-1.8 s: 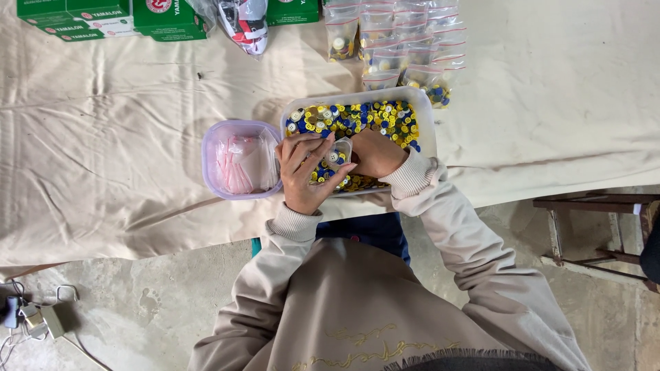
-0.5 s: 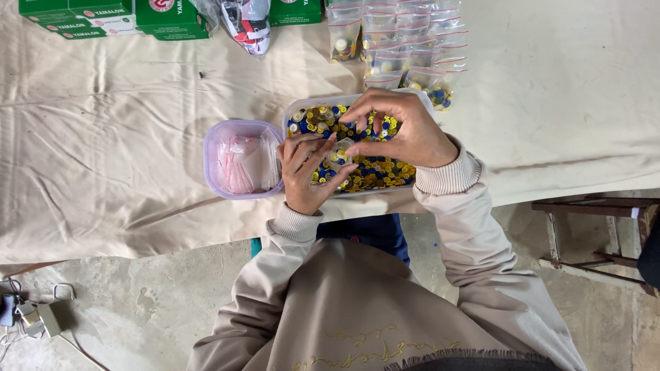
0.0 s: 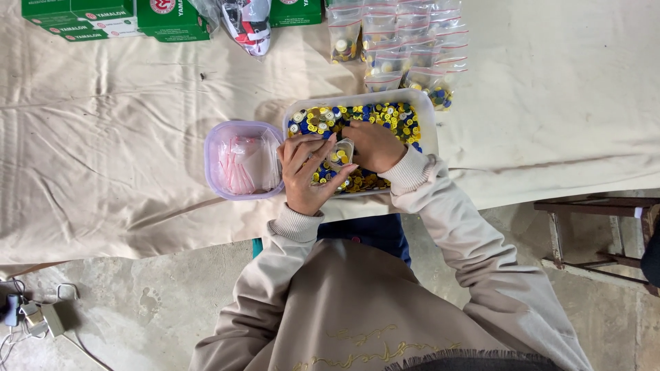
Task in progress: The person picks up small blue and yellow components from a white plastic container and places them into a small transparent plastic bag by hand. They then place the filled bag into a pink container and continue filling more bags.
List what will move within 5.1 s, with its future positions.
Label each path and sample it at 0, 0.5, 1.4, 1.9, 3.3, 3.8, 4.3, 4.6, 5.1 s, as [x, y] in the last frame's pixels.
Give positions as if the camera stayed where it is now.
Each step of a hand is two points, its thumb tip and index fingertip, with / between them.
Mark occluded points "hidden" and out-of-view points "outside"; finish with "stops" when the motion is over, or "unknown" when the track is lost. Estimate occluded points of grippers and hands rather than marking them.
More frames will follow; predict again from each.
small clear zip bag of buttons: [339, 156] [339, 157] [339, 157] [339, 156] [338, 155] [338, 155] [346, 138] [354, 134] [352, 134]
pinch of blue and white buttons: hidden hidden [359, 139] [345, 146] [337, 156] [337, 156] hidden hidden hidden
left hand: [352, 161]/[335, 137] [352, 161]/[335, 138] [353, 161]/[336, 139] [351, 161]/[335, 141] [350, 161]/[331, 134] [351, 162]/[327, 131] [368, 143]/[325, 94] [370, 161]/[365, 158] [360, 134]/[345, 163]
right hand: [349, 154]/[340, 135] [348, 161]/[347, 149] [360, 146]/[356, 133] [350, 150]/[344, 140] [361, 119]/[359, 114] [364, 142]/[363, 140] [346, 160]/[344, 135] [361, 135]/[363, 119] [349, 137]/[349, 125]

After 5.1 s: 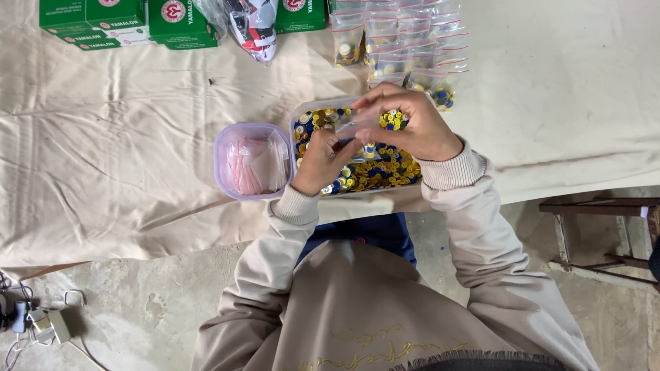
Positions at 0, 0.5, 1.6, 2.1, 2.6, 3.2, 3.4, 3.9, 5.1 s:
small clear zip bag of buttons: [358, 131] [352, 47] [354, 53] stops
small clear zip bag: hidden hidden hidden [256, 143] [332, 130] [354, 169] [355, 168] [359, 167] [357, 156]
left hand: [365, 131]/[351, 160] [273, 139]/[267, 128] [280, 167]/[276, 170] [265, 158]/[266, 149] [331, 154]/[329, 166] [348, 169]/[350, 171] [349, 164]/[346, 174] [369, 175]/[363, 147] [358, 158]/[352, 144]
right hand: [355, 133]/[355, 122] [351, 37]/[351, 31] [358, 48]/[359, 42] [352, 47]/[353, 43] [345, 131]/[340, 135] [371, 167]/[372, 154] [375, 169]/[383, 157] [370, 163]/[368, 167] [365, 162]/[365, 151]

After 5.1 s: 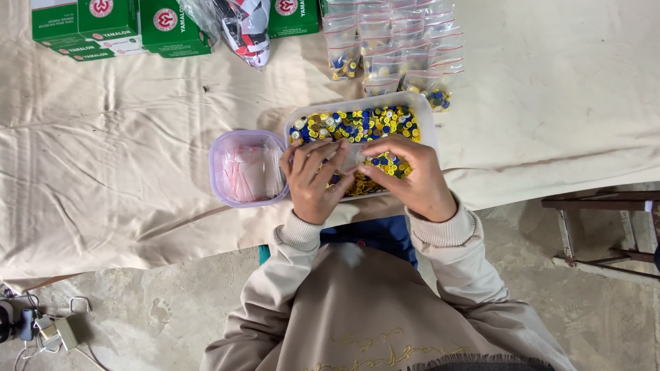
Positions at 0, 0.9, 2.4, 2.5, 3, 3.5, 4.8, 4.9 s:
small clear zip bag: [352, 160] [342, 158] [340, 154] [340, 155] [344, 157] stops
yellow button: hidden hidden hidden hidden hidden [364, 158] [352, 150] [347, 156]
left hand: [354, 161]/[346, 148] [355, 167]/[331, 137] [354, 164]/[330, 134] [356, 165]/[330, 134] [359, 167]/[336, 135] [358, 167]/[336, 135] [356, 169]/[339, 141] [356, 167]/[339, 141]
right hand: [360, 166]/[360, 154] [372, 165]/[369, 160] [372, 162]/[367, 144] [369, 168]/[362, 154] [361, 169]/[358, 161] [365, 162]/[361, 155] [358, 150]/[354, 142] [354, 152]/[351, 139]

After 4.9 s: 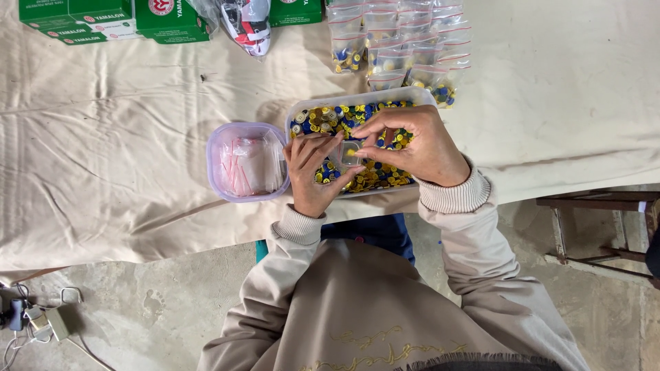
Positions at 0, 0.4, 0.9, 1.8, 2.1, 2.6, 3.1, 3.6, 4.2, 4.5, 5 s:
small clear zip bag: [350, 154] [338, 149] [336, 150] [348, 155] [349, 154] [342, 152] [344, 152] [342, 153] [348, 156] stops
left hand: [359, 163]/[342, 137] [352, 155]/[331, 130] [354, 156]/[329, 130] [359, 164]/[341, 135] [359, 163]/[341, 136] [355, 159]/[336, 131] [356, 161]/[337, 133] [355, 160]/[337, 133] [358, 163]/[343, 136] stops
right hand: [358, 148]/[356, 135] [357, 169]/[357, 163] [340, 177]/[341, 171] [358, 151]/[355, 138] [357, 148]/[356, 140] [361, 129]/[358, 122] [347, 162]/[350, 159] [360, 161]/[361, 152] [358, 153]/[355, 143] [359, 154]/[359, 144] [362, 138]/[362, 132]

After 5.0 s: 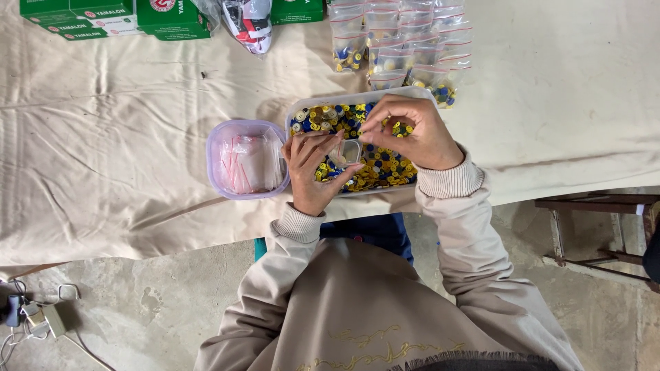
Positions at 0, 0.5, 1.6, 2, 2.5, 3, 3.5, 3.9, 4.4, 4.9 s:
yellow button: hidden hidden hidden hidden hidden hidden hidden [370, 144] [354, 145] hidden
right hand: [362, 136]/[362, 130] [369, 169]/[373, 166] [358, 147]/[357, 139] [350, 149]/[354, 140] [361, 138]/[363, 136] [357, 177]/[364, 170] [359, 170]/[363, 167] [370, 147]/[370, 141] [354, 145]/[355, 138] [363, 120]/[358, 114]

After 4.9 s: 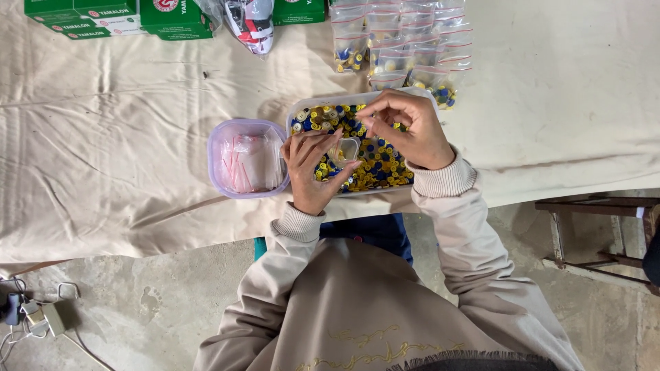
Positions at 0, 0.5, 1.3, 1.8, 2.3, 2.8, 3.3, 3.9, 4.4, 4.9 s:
right hand: [364, 121]/[359, 115] [359, 172]/[365, 166] [361, 170]/[364, 167] [368, 142]/[368, 134] [356, 143]/[353, 130] [366, 115]/[365, 105] [357, 173]/[365, 169] [359, 153]/[363, 148] [354, 146]/[354, 141] [354, 143]/[349, 123]

